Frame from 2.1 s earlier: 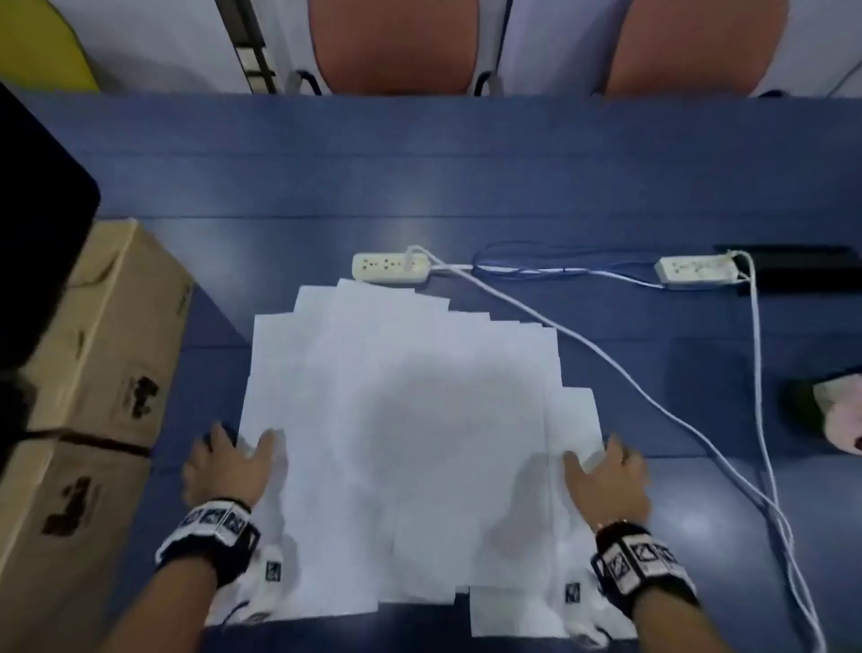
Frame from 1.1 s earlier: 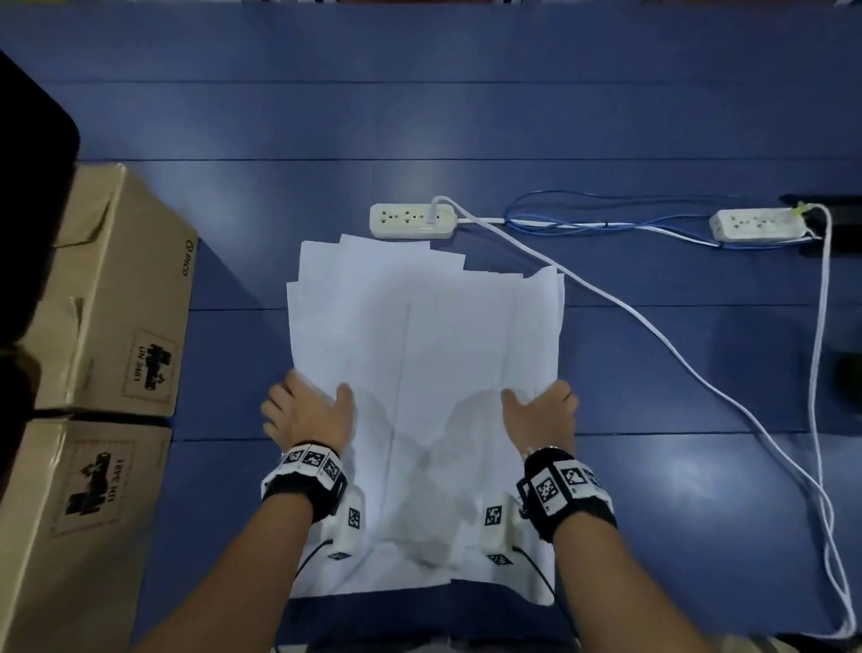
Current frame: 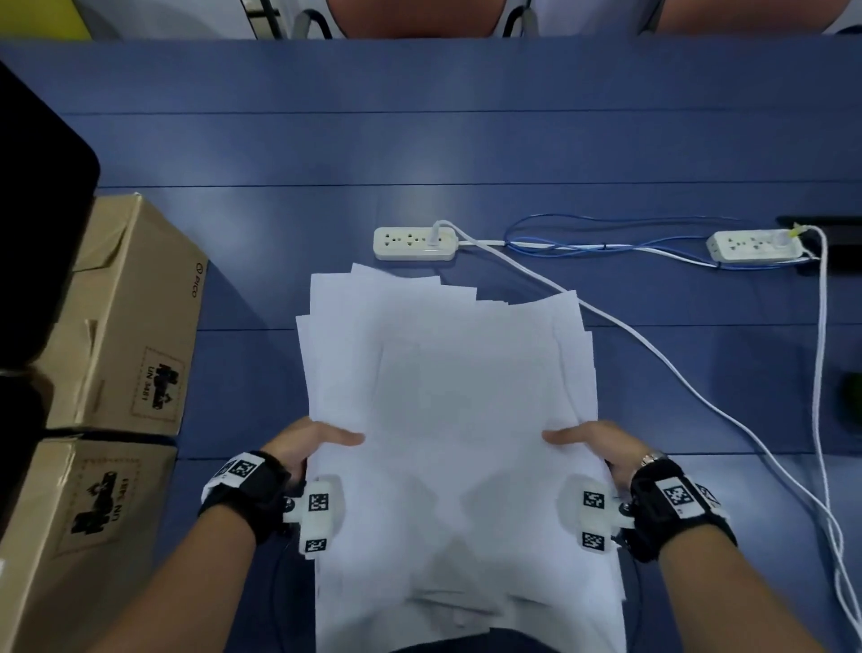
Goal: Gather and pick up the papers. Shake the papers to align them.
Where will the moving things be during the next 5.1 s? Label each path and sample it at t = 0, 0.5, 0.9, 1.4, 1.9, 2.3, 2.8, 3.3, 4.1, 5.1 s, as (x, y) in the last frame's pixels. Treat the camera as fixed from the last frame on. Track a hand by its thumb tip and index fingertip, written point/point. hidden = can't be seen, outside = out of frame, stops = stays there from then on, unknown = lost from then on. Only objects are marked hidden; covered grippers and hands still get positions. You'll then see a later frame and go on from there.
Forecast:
stack of white papers: (458, 455) (454, 453) (455, 441) (456, 434) (441, 433) (439, 430) (422, 424) (408, 420) (408, 423) (452, 140)
left hand: (367, 443)/(367, 434) (354, 434)/(346, 425) (358, 410)/(362, 403) (366, 400)/(371, 398) (377, 419)/(370, 405) (372, 409)/(363, 398) (368, 411)/(361, 399) (370, 411)/(355, 402) (385, 418)/(369, 411) (351, 273)/(325, 234)
right hand: (543, 440)/(542, 438) (548, 439)/(547, 426) (531, 430)/(533, 419) (524, 428)/(525, 417) (499, 412)/(520, 392) (487, 403)/(499, 396) (473, 401)/(500, 389) (435, 417)/(460, 377) (431, 407)/(445, 394) (557, 279)/(576, 257)

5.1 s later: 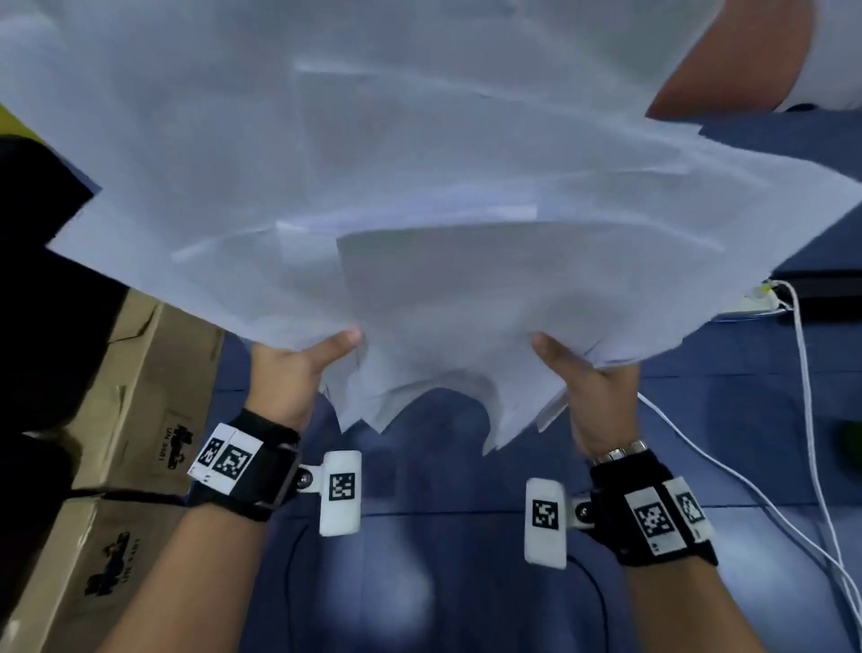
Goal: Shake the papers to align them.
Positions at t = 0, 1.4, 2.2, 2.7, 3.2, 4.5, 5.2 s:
stack of white papers: (438, 229) (460, 345) (455, 377) (459, 372) (445, 382) (446, 360) (448, 369)
left hand: (354, 339)/(332, 306) (386, 380)/(371, 332) (390, 389)/(381, 344) (396, 387)/(381, 340) (395, 396)/(381, 339) (392, 407)/(384, 361) (387, 381)/(371, 321)
right hand: (534, 340)/(549, 321) (531, 383)/(549, 337) (521, 394)/(524, 363) (520, 397)/(528, 371) (516, 397)/(513, 373) (506, 405)/(510, 395) (516, 381)/(520, 362)

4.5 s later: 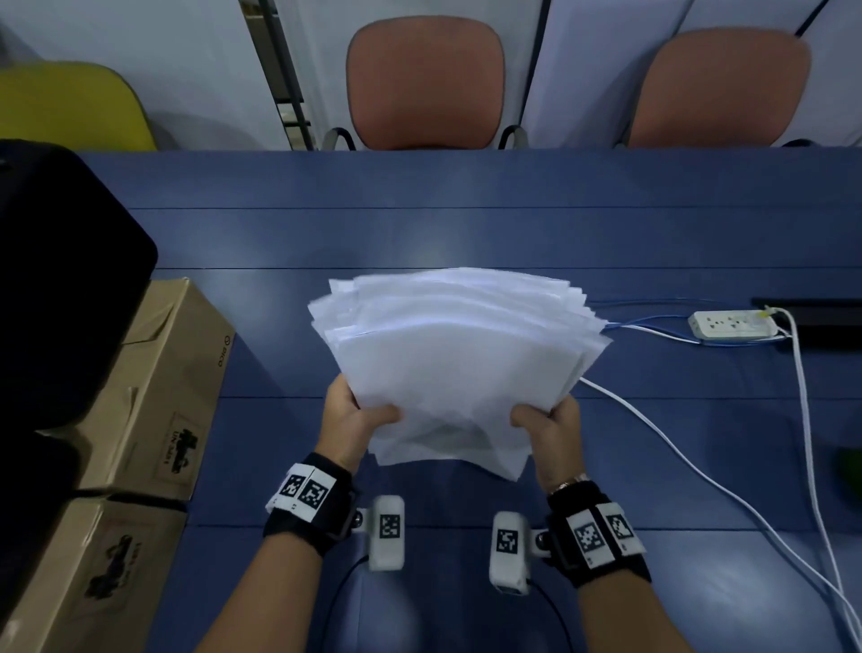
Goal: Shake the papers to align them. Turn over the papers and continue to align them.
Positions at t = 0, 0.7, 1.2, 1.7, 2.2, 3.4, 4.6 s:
stack of white papers: (455, 374) (458, 382) (451, 401) (453, 393) (457, 426) (461, 551) (461, 421)
left hand: (400, 418)/(394, 372) (400, 392)/(385, 334) (378, 399)/(362, 350) (405, 397)/(399, 348) (405, 446)/(404, 405) (398, 470)/(403, 456) (365, 421)/(306, 378)
right hand: (512, 420)/(517, 411) (524, 396)/(528, 378) (526, 398)/(530, 361) (512, 399)/(509, 375) (510, 447)/(507, 400) (497, 473)/(489, 461) (547, 419)/(543, 402)

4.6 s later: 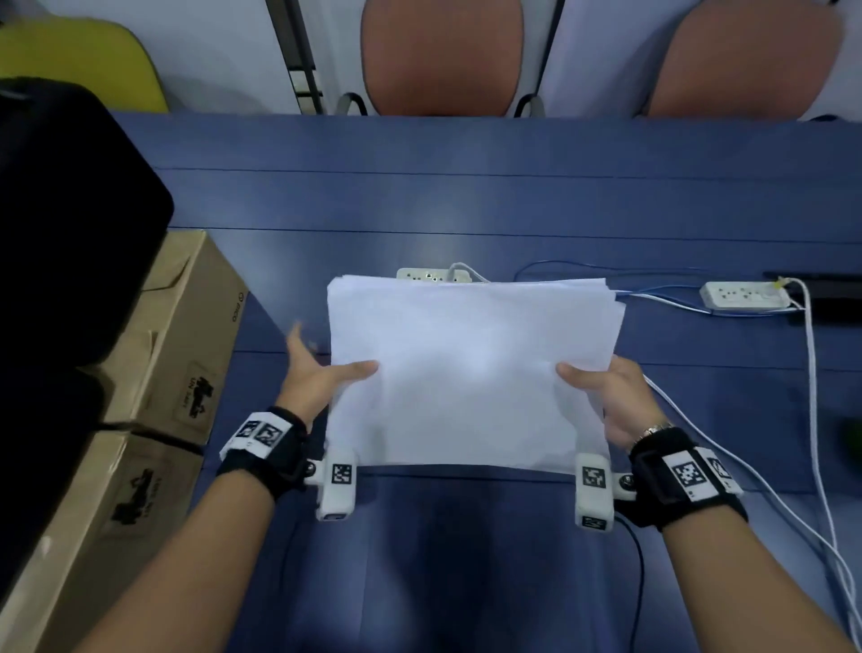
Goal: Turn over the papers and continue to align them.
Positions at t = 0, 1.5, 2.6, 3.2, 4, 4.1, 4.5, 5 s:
stack of white papers: (471, 372) (464, 367) (470, 327) (467, 331) (462, 352) (461, 341) (471, 265) (467, 278)
left hand: (378, 368)/(319, 329) (379, 365)/(371, 335) (383, 338)/(370, 312) (376, 346)/(363, 316) (384, 368)/(380, 342) (387, 362)/(381, 338) (385, 334)/(383, 317) (405, 347)/(403, 338)
right hand: (556, 371)/(553, 355) (547, 379)/(546, 361) (552, 347)/(559, 336) (552, 359)/(557, 340) (537, 372)/(542, 359) (536, 361)/(539, 345) (633, 298)/(566, 279) (504, 321)/(485, 312)

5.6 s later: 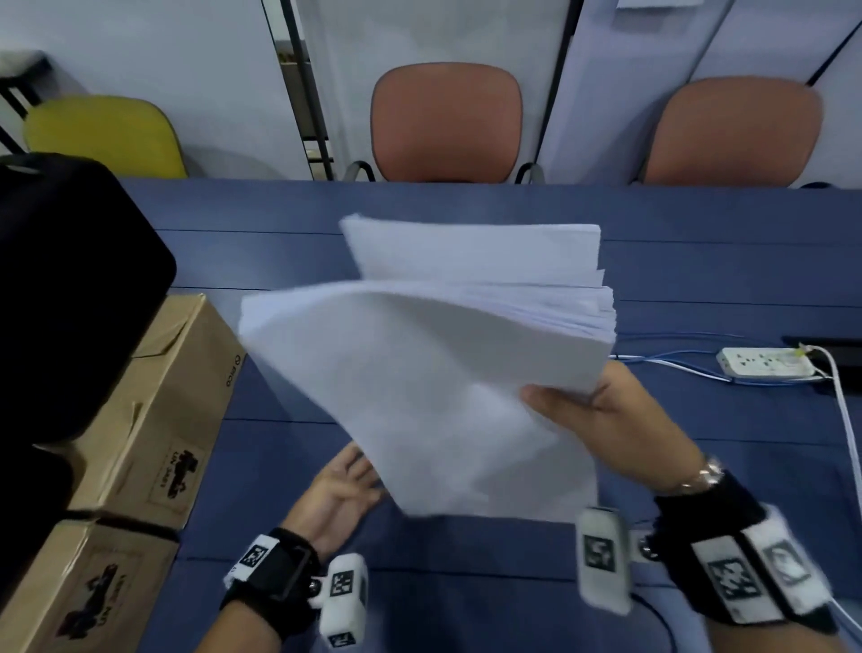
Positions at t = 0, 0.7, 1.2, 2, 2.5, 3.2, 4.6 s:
stack of white papers: (458, 377) (482, 448) (478, 456) (473, 402) (479, 396) (486, 391) (474, 399)
left hand: (382, 495)/(387, 452) (417, 445)/(410, 395) (408, 429)/(393, 344) (402, 403)/(391, 355) (407, 397)/(404, 348) (409, 385)/(411, 347) (328, 338)/(389, 358)
right hand: (523, 390)/(509, 380) (536, 421)/(530, 394) (537, 398)/(537, 365) (543, 402)/(538, 367) (542, 401)/(545, 381) (554, 393)/(558, 370) (542, 414)/(538, 385)

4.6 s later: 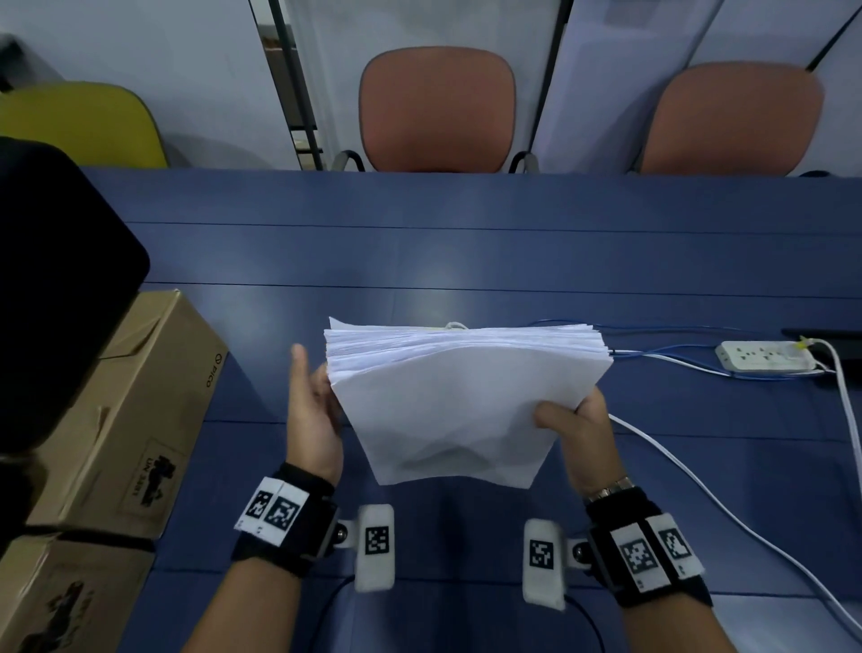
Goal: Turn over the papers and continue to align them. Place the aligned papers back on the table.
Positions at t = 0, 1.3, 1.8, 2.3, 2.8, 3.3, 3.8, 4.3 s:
stack of white papers: (463, 401) (466, 400) (475, 406) (470, 399) (450, 549) (451, 548) (450, 551) (443, 490)
left hand: (304, 338)/(371, 358) (399, 431)/(406, 390) (401, 418)/(409, 372) (421, 443)/(423, 426) (396, 583)/(390, 557) (414, 582)/(372, 539) outside/(386, 568) (410, 633)/(379, 514)
right hand: (536, 416)/(531, 385) (526, 435)/(522, 418) (541, 421)/(537, 394) (507, 445)/(506, 440) (493, 589)/(496, 577) (496, 587)/(534, 539) outside/(514, 574) (477, 637)/(494, 507)

